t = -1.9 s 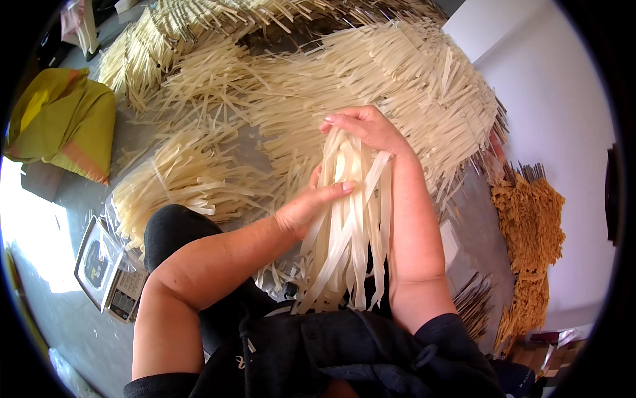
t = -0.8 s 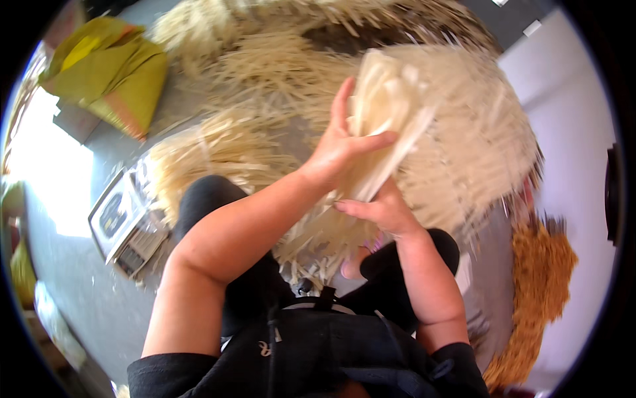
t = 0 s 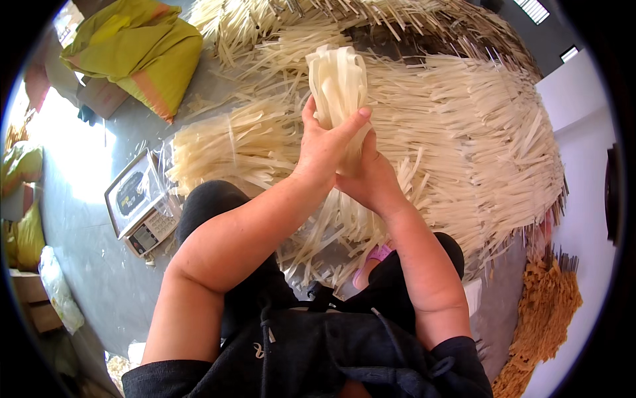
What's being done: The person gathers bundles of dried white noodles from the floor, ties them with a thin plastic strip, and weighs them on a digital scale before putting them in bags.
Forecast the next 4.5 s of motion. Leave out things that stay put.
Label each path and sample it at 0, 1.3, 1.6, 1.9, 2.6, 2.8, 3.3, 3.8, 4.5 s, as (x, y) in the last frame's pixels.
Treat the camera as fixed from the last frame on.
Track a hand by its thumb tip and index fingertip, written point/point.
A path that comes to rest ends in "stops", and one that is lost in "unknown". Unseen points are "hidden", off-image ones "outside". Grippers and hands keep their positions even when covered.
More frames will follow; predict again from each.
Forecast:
clear plastic bag of dried noodles: (231, 147) (224, 147) (225, 142) (226, 144) (227, 144) (224, 145) (218, 145) (225, 151) (230, 143)
thick bundle of dried white noodles: (340, 104) (261, 165) (279, 154) (283, 158) (278, 170) (263, 169) (253, 171) (245, 169) (250, 171)
left hand: (365, 112)/(317, 101) (226, 162)/(229, 162) (229, 154)/(226, 149) (228, 160)/(223, 155) (238, 164)/(234, 159) (236, 165)/(232, 161) (231, 165)/(230, 161) (166, 156)/(173, 162) (239, 163)/(235, 167)
right hand: (332, 171)/(363, 118) (289, 172)/(267, 144) (290, 152)/(264, 137) (286, 156)/(258, 147) (252, 177)/(233, 173) (269, 169)/(247, 155) (258, 165)/(244, 155) (271, 172)/(252, 151) (263, 176)/(251, 155)

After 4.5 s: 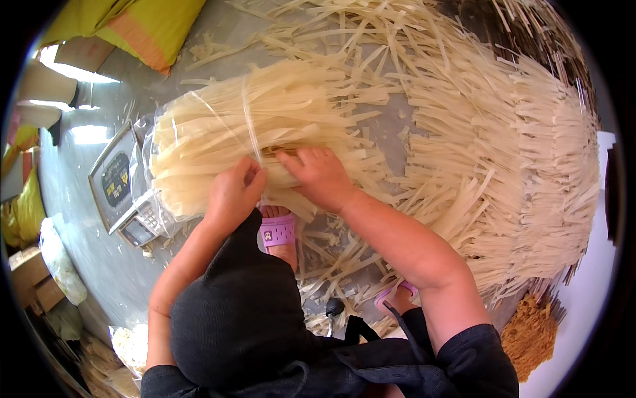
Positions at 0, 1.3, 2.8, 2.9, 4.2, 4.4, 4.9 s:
clear plastic bag of dried noodles: (248, 129) (272, 142) (272, 142) (272, 142) (272, 142) (237, 140) (237, 142)
small bundle of dried white noodles: hidden (466, 206) (523, 258) (531, 268) (491, 176) (408, 149) (308, 156)
left hand: (261, 172)/(255, 174) (299, 179)/(310, 157) (505, 262)/(506, 243) (514, 269)/(516, 248) (367, 144)/(340, 117) (266, 135)/(249, 125) (226, 146)/(225, 137)
right hand: (298, 186)/(283, 155) (453, 215)/(449, 217) (586, 258)/(580, 215) (592, 269)/(588, 228) (470, 231)/(514, 136) (408, 192)/(435, 113) (336, 162)/(309, 130)

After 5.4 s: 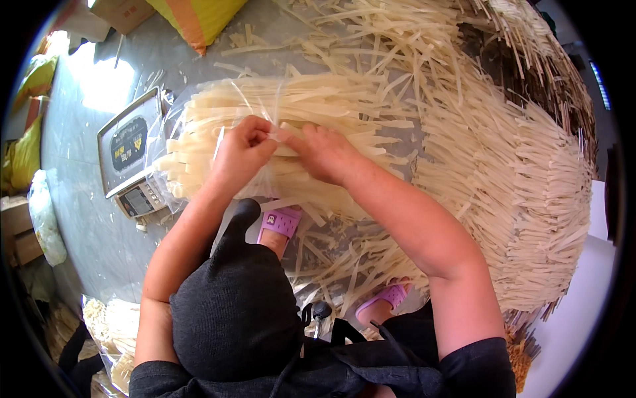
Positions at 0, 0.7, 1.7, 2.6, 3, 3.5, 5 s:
clear plastic bag of dried noodles: (268, 124) (263, 121) (259, 138) (262, 131) (259, 126) (260, 125) (309, 180)
loose dried noodle strand: hidden hidden (296, 204) (373, 194) (325, 158) hidden hidden
left hand: (272, 141)/(272, 131) (284, 144)/(279, 134) (269, 221)/(272, 217) (282, 165)/(262, 166) (278, 164)/(271, 164) (278, 170)/(272, 167) (177, 168)/(169, 151)
right hand: (306, 155)/(277, 134) (298, 152)/(278, 142) (303, 220)/(298, 201) (368, 185)/(362, 184) (311, 160)/(310, 159) (298, 167)/(298, 161) (395, 235)/(396, 235)

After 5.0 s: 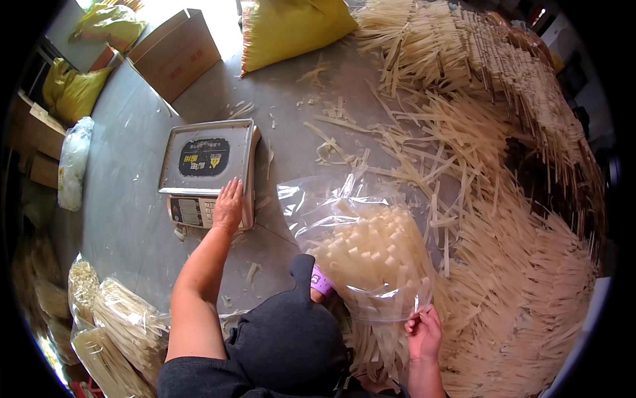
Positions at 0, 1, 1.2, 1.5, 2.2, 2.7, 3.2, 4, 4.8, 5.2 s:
clear plastic bag of dried noodles: (370, 257) (357, 248) (381, 214) (316, 163) (233, 152) (243, 147) stops
small bundle of dried white noodles: hidden hidden hidden hidden hidden hidden hidden (443, 332) (468, 317) (505, 353)
left hand: (242, 199)/(240, 182) (340, 279)/(349, 277) (369, 268)/(383, 264) (323, 231)/(340, 212) (238, 200)/(243, 195) (279, 278)/(277, 272) (324, 284)/(327, 280) (417, 301)/(418, 295) (464, 329)/(467, 308) (489, 373)/(511, 340)
right hand: (424, 314)/(424, 315) (465, 320)/(456, 303) (479, 298)/(472, 268) (389, 217)/(384, 164) (238, 190)/(236, 157) (389, 332)/(388, 327) (375, 338)/(372, 333) (442, 331)/(440, 333) (481, 318)/(474, 306) (527, 361)/(526, 324)

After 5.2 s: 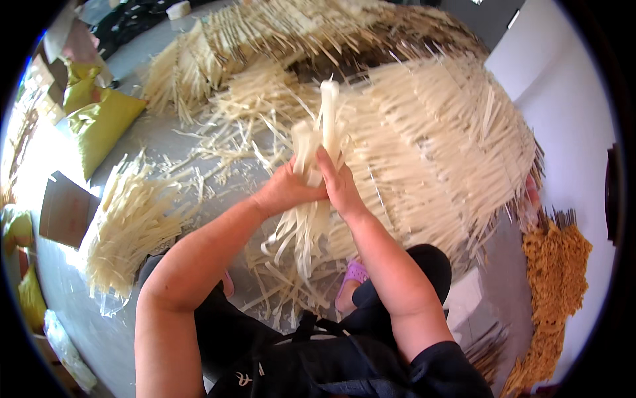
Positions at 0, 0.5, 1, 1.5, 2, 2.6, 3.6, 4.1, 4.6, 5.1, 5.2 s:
clear plastic bag of dried noodles: (129, 227) (129, 227) (129, 227) (129, 227) (129, 227) (126, 240) (121, 238) (124, 239) (126, 244) stops
small bundle of dried white noodles: (316, 169) (284, 220) (265, 213) (254, 220) (228, 197) (141, 183) (123, 196) (118, 215) hidden hidden hidden
left hand: (328, 191)/(321, 160) (305, 222)/(315, 204) (286, 209)/(291, 192) (269, 179)/(271, 157) (206, 181)/(217, 169) (113, 220)/(107, 219) (101, 229)/(94, 219) (103, 230)/(97, 221) (108, 238)/(102, 227) (222, 280)/(227, 272) (222, 280)/(228, 273)
right hand: (319, 150)/(315, 140) (263, 157)/(267, 146) (223, 140)/(221, 138) (212, 185)/(208, 124) (230, 212)/(229, 189) (144, 196)/(136, 174) (122, 208)/(111, 215) (124, 206)/(110, 213) (117, 210)/(102, 200) (110, 273)/(104, 279) (113, 271)/(106, 277)

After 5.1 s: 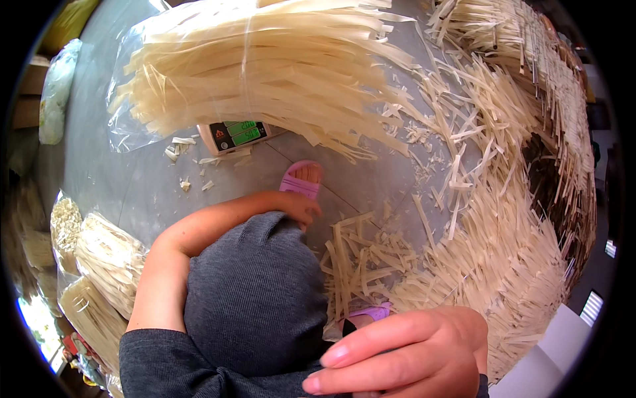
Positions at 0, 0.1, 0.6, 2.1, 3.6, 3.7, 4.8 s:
few dried noodle strands: hidden hidden hidden hidden (404, 265) (407, 260) (363, 77)
left hand: (310, 223)/(320, 215) (310, 222)/(318, 215) (331, 182)/(337, 178) (322, 207)/(326, 202) (342, 216)/(345, 210) (348, 220)/(350, 216) (245, 71)/(237, 41)
right hand: outside outside (420, 125)/(437, 95) (381, 217)/(382, 212) (394, 269)/(391, 266) (393, 265)/(390, 261) (352, 70)/(344, 59)

